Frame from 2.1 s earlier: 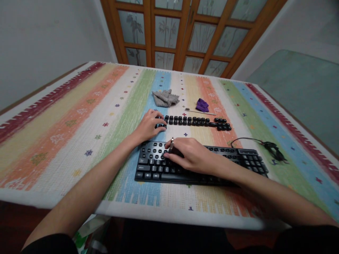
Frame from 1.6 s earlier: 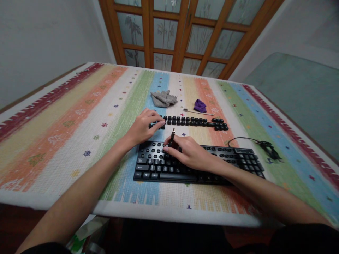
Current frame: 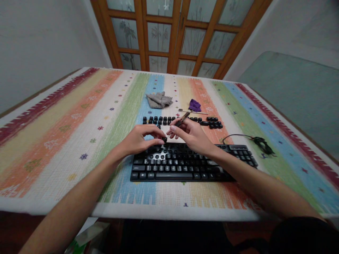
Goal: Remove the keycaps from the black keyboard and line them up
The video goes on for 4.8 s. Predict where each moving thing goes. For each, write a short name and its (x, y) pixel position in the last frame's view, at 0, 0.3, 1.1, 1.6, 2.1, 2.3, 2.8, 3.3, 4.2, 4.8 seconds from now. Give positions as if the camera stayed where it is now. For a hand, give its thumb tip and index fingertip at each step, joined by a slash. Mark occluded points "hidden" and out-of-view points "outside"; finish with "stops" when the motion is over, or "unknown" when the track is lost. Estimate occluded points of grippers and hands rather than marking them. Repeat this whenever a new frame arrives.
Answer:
wire keycap puller: (178, 124) (177, 125) (179, 128) (185, 124) (183, 127) (185, 131) (186, 135) (182, 137) (179, 147) (179, 147)
black keycap: (164, 140) (163, 140) (162, 138) (164, 128) (157, 119) (161, 125) stops
left hand: (164, 143)/(165, 140) (162, 140)/(163, 140) (163, 140)/(165, 138) (163, 131)/(164, 126) (156, 121)/(157, 118) (161, 127)/(163, 125) (162, 129)/(164, 128) (161, 128)/(163, 127) (153, 128)/(154, 127) (153, 127)/(155, 122)
right hand: (170, 127)/(171, 128) (168, 131)/(169, 128) (171, 132)/(171, 133) (175, 127)/(176, 124) (173, 132)/(173, 131) (176, 136)/(176, 134) (179, 140)/(178, 138) (174, 142)/(174, 140) (174, 155)/(173, 152) (172, 154)/(172, 151)

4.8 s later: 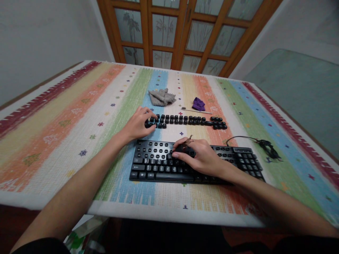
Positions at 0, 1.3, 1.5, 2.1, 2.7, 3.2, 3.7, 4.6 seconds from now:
wire keycap puller: (181, 147) (175, 148) (176, 148) (175, 141) (185, 127) (189, 129) (190, 130) (193, 139)
left hand: (154, 125)/(156, 120) (143, 128)/(143, 126) (143, 127)/(143, 127) (149, 130)/(149, 128) (167, 150)/(172, 141) (176, 147)/(174, 142) (176, 152)/(171, 147) (175, 149)/(177, 144)
right hand: (173, 155)/(174, 152) (168, 157)/(170, 154) (169, 155)/(170, 152) (167, 150)/(169, 149) (177, 128)/(179, 133) (183, 127)/(184, 132) (183, 131)/(183, 136) (185, 144)/(184, 142)

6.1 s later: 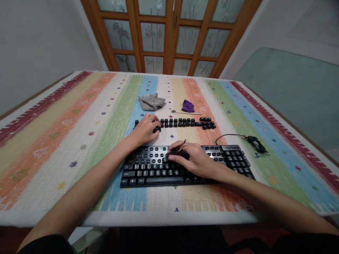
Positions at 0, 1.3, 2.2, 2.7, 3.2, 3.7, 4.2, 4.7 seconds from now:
wire keycap puller: (176, 150) (170, 148) (169, 152) (170, 142) (179, 134) (185, 136) (188, 145) (183, 150)
black keycap: hidden hidden hidden (164, 159) (165, 150) (167, 146) (164, 129) (163, 129)
left hand: (158, 130)/(159, 129) (158, 151)/(159, 151) (156, 153)/(161, 155) (156, 153)/(159, 156) (164, 154)/(168, 148) (165, 149)/(165, 147) (164, 132)/(163, 130) (163, 131)/(161, 130)
right hand: (169, 158)/(171, 158) (163, 156)/(164, 153) (163, 158)/(165, 156) (164, 149)/(166, 150) (171, 140)/(171, 140) (178, 142)/(177, 142) (179, 154)/(178, 150) (177, 157)/(175, 153)

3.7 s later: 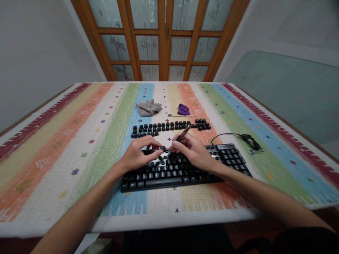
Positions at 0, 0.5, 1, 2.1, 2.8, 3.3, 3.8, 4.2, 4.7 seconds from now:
wire keycap puller: (180, 138) (183, 146) (179, 151) (173, 153) (179, 137) (183, 140) (188, 140) (189, 147) (189, 154)
black keycap: (163, 149) (161, 133) stops
black keycap: hidden hidden hidden hidden (168, 153) (171, 154) (177, 155) (179, 161) (179, 162)
left hand: (162, 151)/(162, 150) (161, 135)/(161, 134) (160, 135)/(158, 134) (155, 136)/(154, 134) (167, 160)/(170, 152) (171, 160)/(170, 154) (175, 158)/(176, 153) (178, 170)/(175, 165) (178, 164)/(168, 151)
right hand: (173, 144)/(173, 144) (175, 155)/(175, 152) (174, 159)/(172, 155) (167, 159)/(168, 158) (172, 139)/(175, 142) (177, 146)/(177, 142) (182, 145)/(182, 142) (184, 154)/(182, 150) (184, 162)/(180, 161)

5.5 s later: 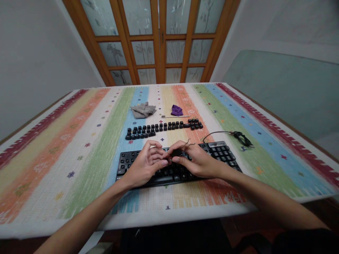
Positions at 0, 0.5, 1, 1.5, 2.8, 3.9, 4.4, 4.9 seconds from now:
wire keycap puller: (177, 152) (178, 150) (178, 145) (187, 139) (188, 146) (187, 146) (179, 152) (170, 153)
black keycap: (169, 160) (167, 162) (165, 156) (157, 139) (156, 133) stops
left hand: (169, 162)/(161, 150) (167, 166)/(163, 149) (166, 156)/(166, 154) (160, 143)/(160, 137) (154, 135)/(154, 132) (148, 131)/(147, 128) (122, 130)/(125, 137) (135, 143)/(136, 148)
right hand: (173, 159)/(166, 158) (173, 158)/(168, 158) (173, 150)/(171, 148) (181, 144)/(180, 141) (183, 151)/(180, 147) (181, 150)/(179, 149) (174, 157)/(171, 156) (166, 159)/(165, 157)

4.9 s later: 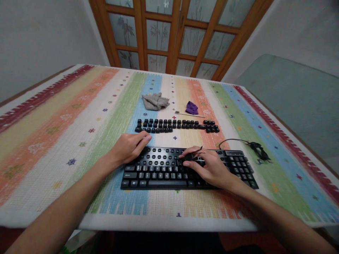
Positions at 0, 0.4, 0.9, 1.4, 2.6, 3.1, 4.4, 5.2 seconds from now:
wire keycap puller: (189, 156) (188, 155) (186, 147) (198, 135) (211, 144) (214, 147) (214, 151) (198, 156)
black keycap: (180, 163) (180, 163) (180, 163) (181, 150) (192, 153) (192, 149) (176, 130) (177, 130)
left hand: (149, 139)/(147, 144) (153, 145)/(153, 143) (155, 150)/(154, 151) (168, 155)/(169, 144) (188, 156)/(194, 149) (190, 153)/(190, 148) (175, 131)/(176, 130) (165, 147)/(164, 147)
right hand: (184, 162)/(182, 160) (181, 161)/(181, 159) (180, 154)/(181, 154) (192, 137)/(192, 138) (205, 148)/(203, 143) (206, 150)/(206, 145) (208, 154)/(204, 152) (192, 161)/(192, 163)

